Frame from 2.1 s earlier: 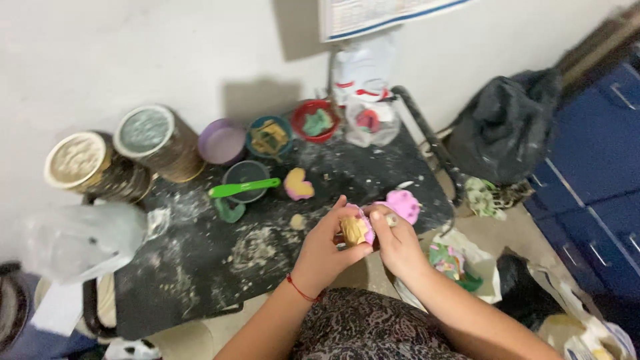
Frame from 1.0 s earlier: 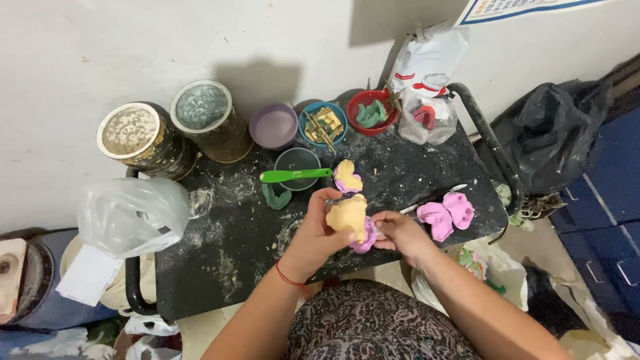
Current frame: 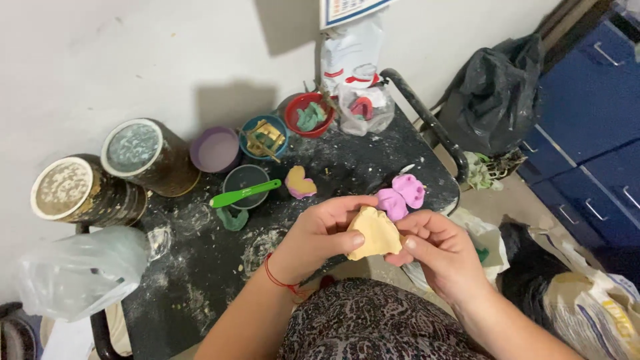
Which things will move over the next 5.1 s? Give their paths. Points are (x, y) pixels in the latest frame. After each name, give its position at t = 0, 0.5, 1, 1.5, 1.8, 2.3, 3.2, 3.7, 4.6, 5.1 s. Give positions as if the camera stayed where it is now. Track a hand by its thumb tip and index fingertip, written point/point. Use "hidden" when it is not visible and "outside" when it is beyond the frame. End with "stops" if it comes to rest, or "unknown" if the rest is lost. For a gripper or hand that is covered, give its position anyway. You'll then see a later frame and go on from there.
broad yellow plaster dental cast: (374, 234) (437, 231) (499, 247) (525, 242) (519, 246) (513, 231) (624, 277) outside (582, 215) (563, 210)
left hand: (363, 239)/(378, 203) (416, 243)/(433, 213) (448, 244)/(474, 234) (469, 238)/(504, 228) (469, 240)/(504, 232) (477, 237)/(475, 199) (586, 272)/(579, 246) (608, 246)/(594, 232) (550, 211)/(534, 197) (537, 224)/(527, 194)
right hand: (405, 242)/(397, 228) (449, 253)/(451, 236) (499, 260)/(506, 246) (508, 251)/(502, 238) (499, 255)/(494, 239) (527, 241)/(508, 248) (609, 267)/(588, 291) (614, 266)/(601, 269) (533, 253)/(517, 266) (562, 254)/(552, 259)

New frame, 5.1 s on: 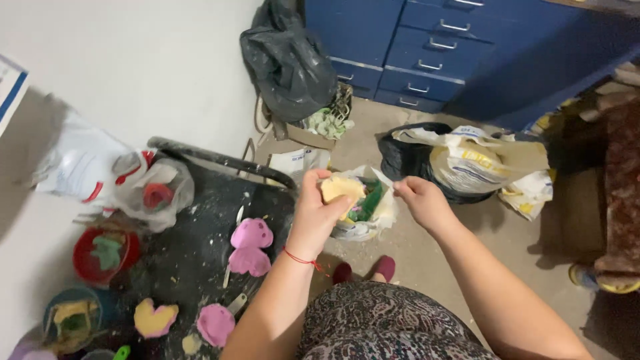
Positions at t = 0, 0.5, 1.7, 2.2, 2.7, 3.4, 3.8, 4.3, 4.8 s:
broad yellow plaster dental cast: (342, 191) (600, 262) outside outside outside hidden hidden hidden hidden
horseshoe-shaped yellow plaster dental cast: (153, 320) (153, 320) (153, 320) (153, 320) (153, 320) (153, 320) (153, 320) (153, 320) (200, 340)
horseshoe-shaped pink dental impression in metal tray: (153, 334) (153, 334) (153, 334) (153, 334) (153, 334) (153, 334) (153, 334) (153, 334) (213, 344)
left hand: (348, 198)/(329, 175) (555, 296)/(575, 221) unknown
right hand: (394, 185)/(394, 190) (561, 274)/(561, 252) outside outside outside (529, 280)/(511, 273) (396, 264)/(378, 254) (196, 321)/(189, 293) (238, 319)/(198, 322)

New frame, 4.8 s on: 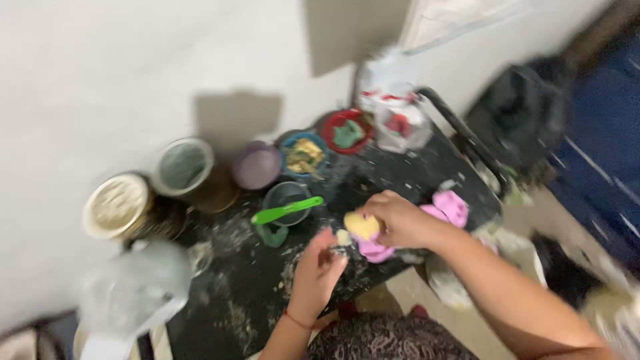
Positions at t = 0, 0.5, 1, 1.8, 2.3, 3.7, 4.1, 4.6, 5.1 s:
horseshoe-shaped yellow plaster dental cast: (362, 225) (493, 270) (565, 283) (573, 272) (577, 285) (567, 258) (466, 248) (387, 258) (379, 249)
horseshoe-shaped pink dental impression in metal tray: (365, 237) (502, 265) (567, 268) (578, 264) (572, 266) (573, 252) (472, 242) (393, 251) (386, 242)
left hand: (345, 264)/(338, 240) (486, 291)/(481, 251) (564, 299)/(554, 260) (574, 290)/(547, 252) (577, 295)/(555, 259) (577, 267)/(550, 228) (478, 258)/(457, 221) (406, 263)/(389, 237) (401, 259)/(379, 217)
right hand: (379, 240)/(354, 215) (508, 287)/(500, 255) (574, 283)/(563, 274) (592, 290)/(564, 269) (601, 289)/(580, 273) (599, 273)/(580, 247) (499, 253)/(482, 236) (414, 256)/(402, 245) (400, 248)/(388, 232)

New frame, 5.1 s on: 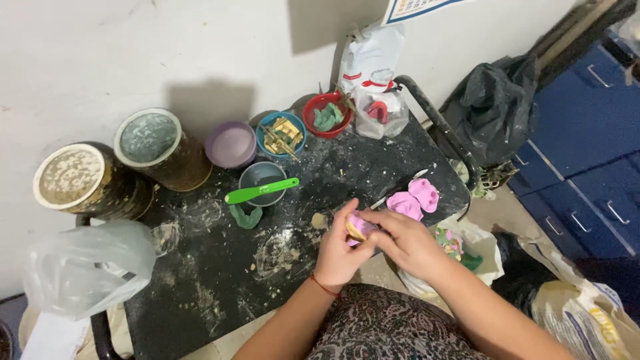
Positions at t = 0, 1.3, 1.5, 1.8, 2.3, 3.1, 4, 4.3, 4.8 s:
horseshoe-shaped yellow plaster dental cast: (354, 231) hidden hidden hidden (481, 271) (470, 267) (476, 261) (472, 258) hidden
horseshoe-shaped pink dental impression in metal tray: (361, 225) (462, 251) (461, 254) (466, 261) (468, 258) (459, 253) (477, 259) (468, 249) (453, 245)
left hand: (374, 243)/(355, 202) (467, 249)/(472, 221) (459, 240)/(477, 213) (443, 242)/(481, 219) (470, 266)/(467, 242) (465, 258)/(462, 243) (496, 277)/(474, 242) (483, 274)/(465, 235) (466, 251)/(457, 218)
right hand: (375, 231)/(363, 215) (503, 259)/(509, 242) (482, 277)/(499, 246) (480, 285)/(500, 258) (523, 267)/(494, 254) (492, 274)/(487, 257) (516, 251)/(500, 253) (498, 270)/(487, 243) (475, 272)/(480, 240)

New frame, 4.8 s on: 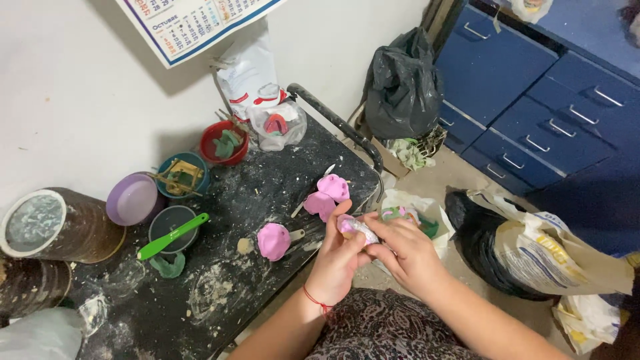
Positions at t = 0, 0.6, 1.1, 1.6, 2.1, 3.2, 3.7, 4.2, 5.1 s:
horseshoe-shaped yellow plaster dental cast: hidden hidden (319, 258) (222, 270) (267, 248) (448, 239) (454, 243) (459, 222) (477, 237)
horseshoe-shaped pink dental impression in metal tray: (356, 230) (345, 236) (338, 222) (272, 276) (243, 268) stops
left hand: (361, 233)/(353, 204) (360, 251)/(345, 222) (326, 276)/(314, 225) (222, 284)/(208, 226) (280, 267)/(269, 228) (456, 226)/(456, 220) (461, 230)/(461, 221) (477, 239)/(459, 184) (467, 245)/(490, 210)
right hand: (370, 250)/(367, 219) (374, 243)/(364, 230) (352, 189)/(338, 196) (265, 243)/(253, 250) (273, 220)/(265, 216) (485, 202)/(477, 235) (477, 210)/(481, 236) (484, 231)/(477, 248) (500, 249)/(499, 223)

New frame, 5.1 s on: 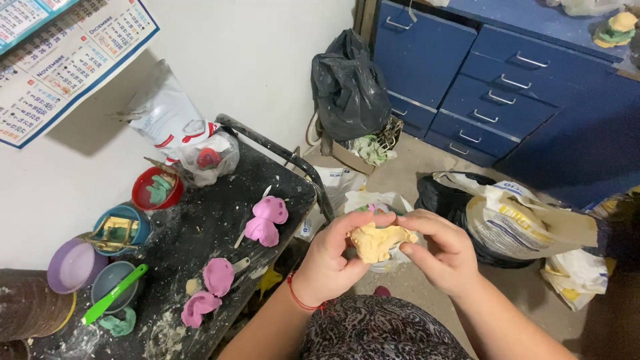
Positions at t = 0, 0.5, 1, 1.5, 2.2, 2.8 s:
horseshoe-shaped yellow plaster dental cast: (378, 242) (379, 235) (406, 231) (436, 216) outside outside
left hand: (370, 252)/(374, 216) (397, 268)/(368, 200) (395, 226)/(375, 237) (400, 208)/(400, 201) outside/(569, 359) outside
right hand: (405, 247)/(400, 222) (399, 233)/(380, 219) (426, 229)/(413, 214) (462, 225)/(453, 213) outside outside

